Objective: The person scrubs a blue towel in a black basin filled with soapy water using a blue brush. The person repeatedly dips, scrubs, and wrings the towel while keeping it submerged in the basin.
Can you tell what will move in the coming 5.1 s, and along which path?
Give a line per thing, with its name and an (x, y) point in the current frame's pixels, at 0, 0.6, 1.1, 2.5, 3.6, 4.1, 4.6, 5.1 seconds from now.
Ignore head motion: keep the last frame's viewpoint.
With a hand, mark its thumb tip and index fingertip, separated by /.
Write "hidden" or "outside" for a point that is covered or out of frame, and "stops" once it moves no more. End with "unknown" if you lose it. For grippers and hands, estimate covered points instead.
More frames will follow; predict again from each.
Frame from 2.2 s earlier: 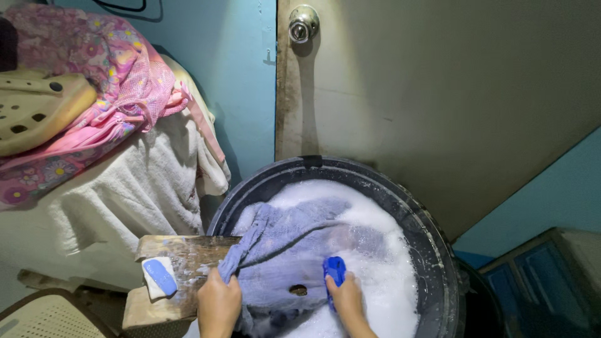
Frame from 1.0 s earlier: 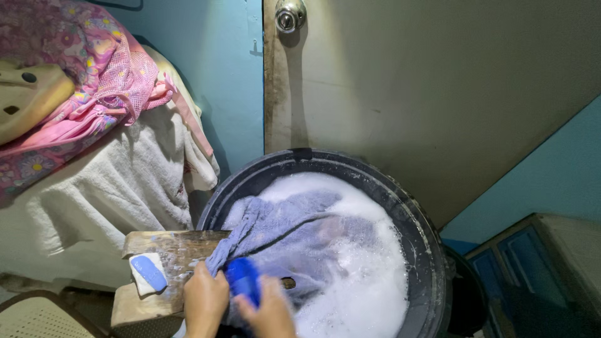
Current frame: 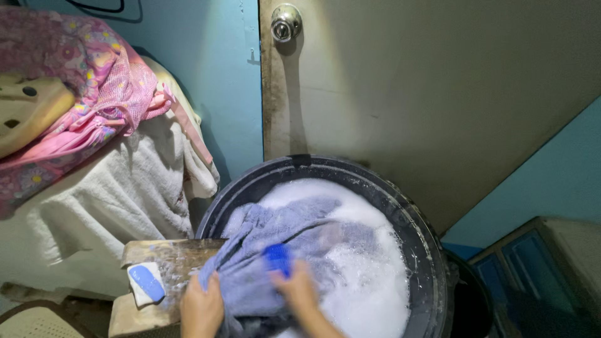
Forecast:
blue towel: (265, 255) (292, 248) (268, 243) (280, 263) (267, 271) (263, 258) (267, 249) (265, 247)
blue scrub brush: (278, 262) (347, 265) (268, 266) (347, 270) stops
left hand: (215, 272)/(206, 276) (266, 255)/(268, 259) (214, 265)/(210, 257) (226, 272)/(217, 270) (225, 284)/(215, 270) (214, 271)/(207, 269) stops
right hand: (273, 276)/(289, 269) (344, 254)/(345, 266) (278, 269)/(290, 257) (222, 258)/(226, 238) (298, 300)/(288, 287) (268, 270)/(264, 259) (290, 259)/(304, 252) (285, 262)/(299, 253)

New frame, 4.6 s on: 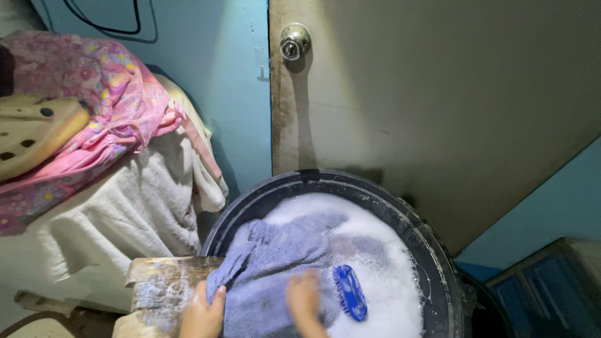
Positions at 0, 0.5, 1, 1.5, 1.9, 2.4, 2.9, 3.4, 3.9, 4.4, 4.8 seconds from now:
right hand: (296, 277)/(311, 271) (291, 280)/(306, 272) (299, 280)/(316, 273) (311, 282)/(324, 275) (292, 296)/(286, 283) (256, 296)/(253, 276) (234, 301)/(236, 286) (252, 309)/(255, 288) (279, 295)/(289, 278) (301, 277)/(312, 271) (303, 283)/(304, 267)

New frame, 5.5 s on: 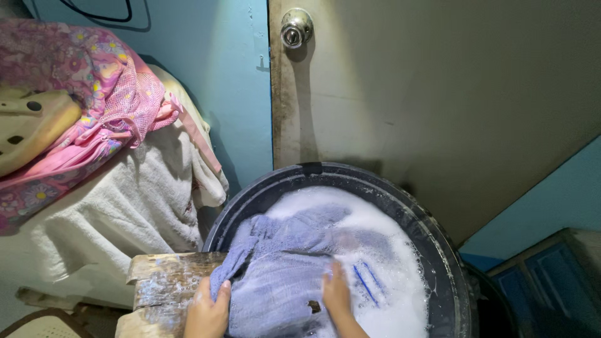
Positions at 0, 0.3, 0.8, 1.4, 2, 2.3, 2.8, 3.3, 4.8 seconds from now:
blue towel: (279, 264) (280, 263) (284, 266) (282, 283) (286, 288) (284, 288) (258, 282) (276, 268) (279, 266)
blue scrub brush: (369, 284) (369, 284) (369, 284) (369, 284) (369, 284) (369, 284) (337, 287) (290, 281) (261, 286)
left hand: (226, 283)/(219, 279) (226, 284)/(219, 280) (226, 285)/(218, 283) (227, 291)/(219, 289) (240, 305)/(234, 293) (236, 307)/(226, 295) (212, 310)/(199, 308) (224, 289)/(217, 282) (215, 289)/(203, 288)
right hand: (320, 273)/(326, 262) (237, 300)/(239, 281) (263, 288)/(267, 275) (323, 285)/(331, 283) (125, 310)/(140, 295) (245, 249)/(242, 236) (333, 302)/(351, 278) (284, 294)/(308, 271) (260, 303)/(275, 271)

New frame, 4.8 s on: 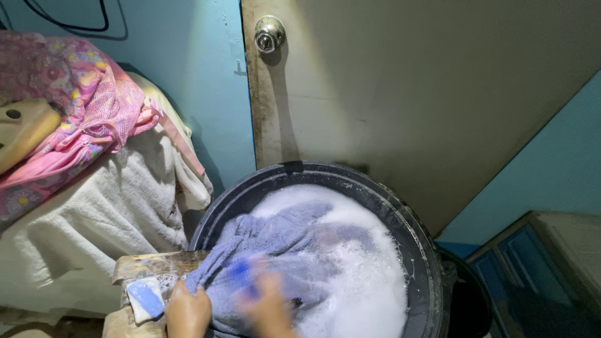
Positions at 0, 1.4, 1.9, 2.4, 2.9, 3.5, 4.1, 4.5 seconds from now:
blue scrub brush: (243, 277) (262, 270) (245, 279) (234, 292) (223, 301) (254, 295) (318, 281) (288, 283)
right hand: (243, 295)/(257, 263) (257, 275)/(263, 261) (247, 289)/(257, 270) (236, 306)/(248, 274) (226, 322)/(238, 283) (251, 312)/(266, 275) (305, 287)/(324, 266) (281, 290)/(295, 263)

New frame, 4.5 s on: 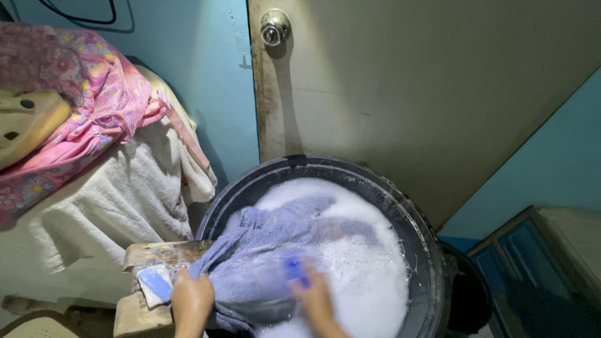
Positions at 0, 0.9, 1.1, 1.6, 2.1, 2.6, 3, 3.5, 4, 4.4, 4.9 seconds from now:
blue scrub brush: (296, 272) (237, 275) (320, 249) (313, 248) (290, 245) (289, 255) (319, 261) (312, 262) (305, 263) (326, 269) (326, 266)
right hand: (289, 280)/(302, 254) (246, 288)/(255, 256) (309, 256)/(322, 247) (314, 243)/(309, 255) (286, 254)/(296, 240) (284, 266)/(296, 247) (314, 271)/(328, 247) (305, 271)/(319, 249) (300, 278)/(312, 254) (321, 279)/(334, 257) (321, 263)/(327, 264)

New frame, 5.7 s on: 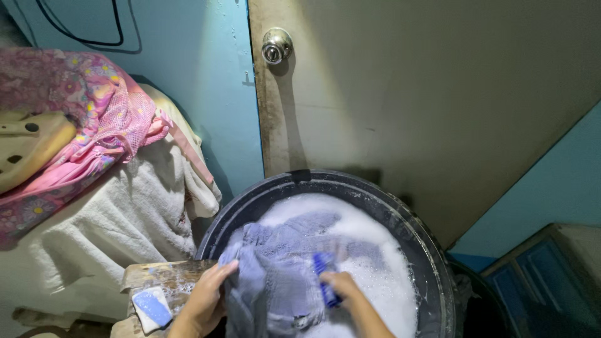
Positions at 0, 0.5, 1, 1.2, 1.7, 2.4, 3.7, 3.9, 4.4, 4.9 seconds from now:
blue towel: (277, 273) (280, 268) (289, 264) (285, 263) (275, 269) (276, 270) (262, 277) (265, 274) (265, 272) (260, 272)
blue scrub brush: (327, 279) (332, 261) (351, 248) (347, 281) (320, 261) (231, 305) (293, 284) (231, 311) (239, 308) (255, 295)
left hand: (231, 266)/(240, 267) (238, 258)/(243, 252) (258, 268)/(229, 266) (257, 287)/(238, 271) (224, 300)/(221, 301) (215, 312)/(213, 314) (202, 319)/(200, 326) (198, 321)/(197, 330) stops
right hand: (320, 280)/(321, 282) (328, 258)/(325, 265) (343, 256)/(358, 252) (339, 285)/(351, 287) (310, 272)/(324, 274) (242, 318)/(262, 278) (280, 293)/(305, 266) (232, 328)/(246, 293) (236, 326)/(251, 285) (252, 310)/(267, 275)

